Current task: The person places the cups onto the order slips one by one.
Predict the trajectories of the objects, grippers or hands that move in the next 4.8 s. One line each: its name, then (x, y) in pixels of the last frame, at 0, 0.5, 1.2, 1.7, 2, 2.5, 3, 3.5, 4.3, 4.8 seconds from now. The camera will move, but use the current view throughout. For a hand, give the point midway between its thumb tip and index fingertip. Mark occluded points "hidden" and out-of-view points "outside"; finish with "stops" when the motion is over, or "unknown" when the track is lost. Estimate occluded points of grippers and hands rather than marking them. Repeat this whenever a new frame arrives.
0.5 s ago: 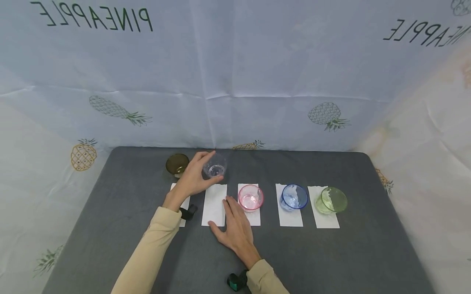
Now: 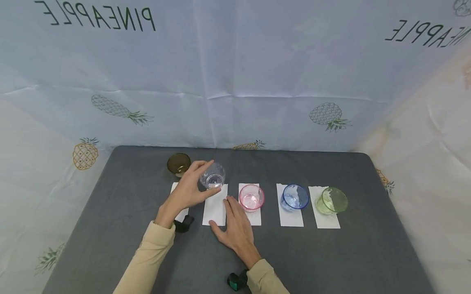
clear glass cup: (213, 176) (212, 187) (213, 198) stops
left hand: (215, 176) (215, 188) (216, 199) (217, 198) (217, 198) (216, 198) (214, 193) (188, 167) (182, 165) (181, 163)
right hand: (217, 212) (217, 212) (217, 212) (217, 212) (217, 212) (218, 219) (201, 231) (175, 226) (180, 215) (181, 215)

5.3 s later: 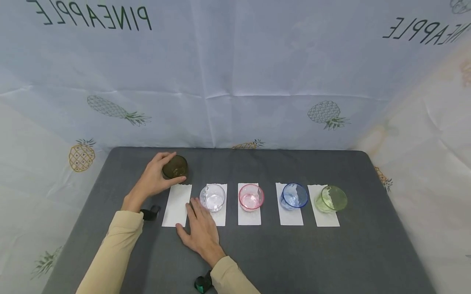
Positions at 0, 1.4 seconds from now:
dark brown glass cup: (175, 168) (169, 193)
left hand: (177, 166) (171, 192)

